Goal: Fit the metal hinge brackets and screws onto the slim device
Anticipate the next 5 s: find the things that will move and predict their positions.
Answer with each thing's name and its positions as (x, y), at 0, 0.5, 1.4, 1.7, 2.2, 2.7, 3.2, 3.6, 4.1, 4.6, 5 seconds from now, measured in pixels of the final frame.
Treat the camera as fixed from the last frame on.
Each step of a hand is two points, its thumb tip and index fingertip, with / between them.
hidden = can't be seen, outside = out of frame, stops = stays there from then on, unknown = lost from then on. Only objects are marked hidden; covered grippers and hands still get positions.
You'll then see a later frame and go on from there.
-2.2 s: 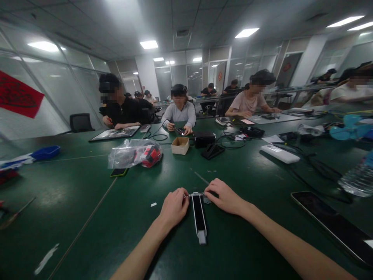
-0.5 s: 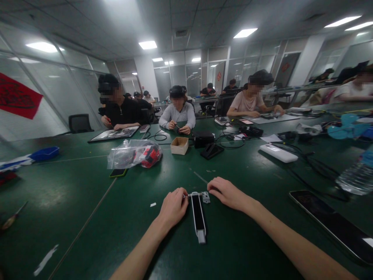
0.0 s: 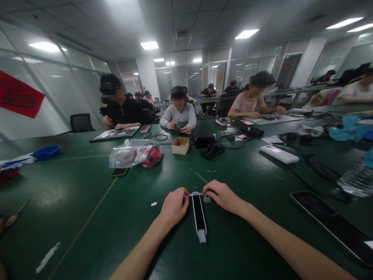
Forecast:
right hand: (207, 192)/(204, 195) (207, 192)/(204, 195) (206, 192)/(204, 194) (207, 192)/(204, 195) (207, 193)/(203, 195) (206, 194)/(203, 194) (207, 195)/(204, 196) (206, 195)/(204, 194) (205, 195)/(202, 194) (205, 196)/(201, 193) (212, 184)/(210, 181)

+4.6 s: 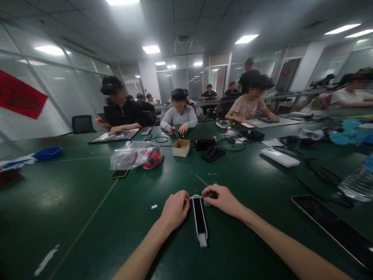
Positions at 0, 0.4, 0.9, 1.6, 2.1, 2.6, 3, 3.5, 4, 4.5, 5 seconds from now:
left hand: (188, 200)/(189, 201) (188, 200)/(189, 200) (188, 199)/(188, 199) (190, 197)/(189, 191) (199, 204)/(198, 202) (197, 202)/(198, 200) (185, 197)/(186, 195) (188, 200)/(190, 199) (188, 199)/(190, 197) stops
right hand: (206, 199)/(202, 196) (214, 187)/(211, 184) (217, 184)/(215, 184) (207, 187)/(205, 190) (198, 200)/(197, 201) (199, 199)/(197, 203) (207, 192)/(205, 196) (206, 198)/(205, 200) (207, 197)/(206, 199) (222, 188)/(219, 187) (217, 194)/(215, 194)

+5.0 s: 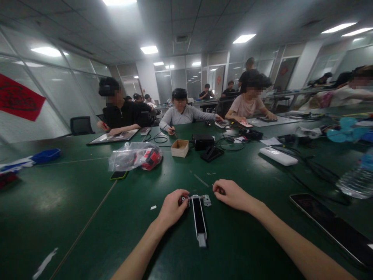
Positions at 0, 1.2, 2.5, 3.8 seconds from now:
right hand: (216, 193)/(214, 194) (207, 190)/(205, 190) (206, 198)/(203, 198) (205, 196)/(204, 198)

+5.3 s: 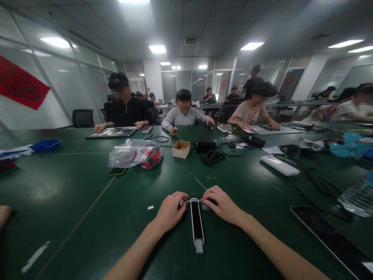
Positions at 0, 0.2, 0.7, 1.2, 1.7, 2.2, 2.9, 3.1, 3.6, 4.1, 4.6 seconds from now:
left hand: (185, 203)/(189, 200) (186, 202)/(189, 200) (185, 203)/(189, 200) (186, 202)/(190, 200) (186, 203)/(190, 200) (186, 202)/(190, 200) (186, 203)/(189, 199) (184, 201)/(187, 195) (198, 209)/(199, 203) (182, 199)/(183, 198) (186, 203)/(186, 203)
right hand: (205, 201)/(203, 202) (204, 200)/(204, 201) (211, 199)/(204, 197) (212, 200)/(205, 201) (211, 198)/(204, 200) (211, 198)/(204, 201) (214, 189)/(212, 189) (212, 188)/(213, 190) (200, 204)/(198, 209) (202, 203)/(198, 201) (204, 200)/(202, 201)

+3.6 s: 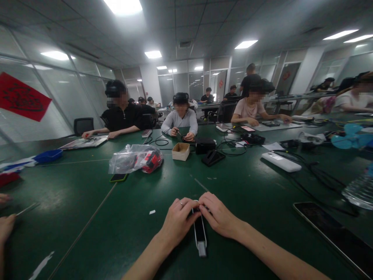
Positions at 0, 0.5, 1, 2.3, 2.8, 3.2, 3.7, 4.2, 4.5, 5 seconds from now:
left hand: (199, 212)/(199, 206) (183, 202)/(183, 201) (187, 206)/(187, 206) stops
right hand: (200, 206)/(198, 212) (202, 205)/(198, 204) (204, 202)/(202, 203) stops

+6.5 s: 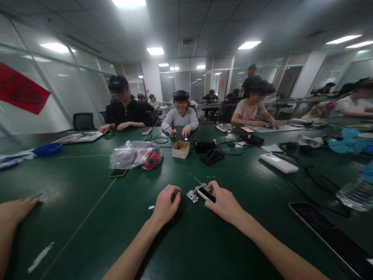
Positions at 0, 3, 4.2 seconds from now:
slim silver and black device with hinge brackets: (209, 197) (263, 168) (265, 170)
left hand: (179, 193)/(182, 193) (182, 201)/(184, 200) (182, 202)/(184, 202)
right hand: (209, 201)/(208, 191) (260, 173)/(255, 165) (260, 168)/(268, 169)

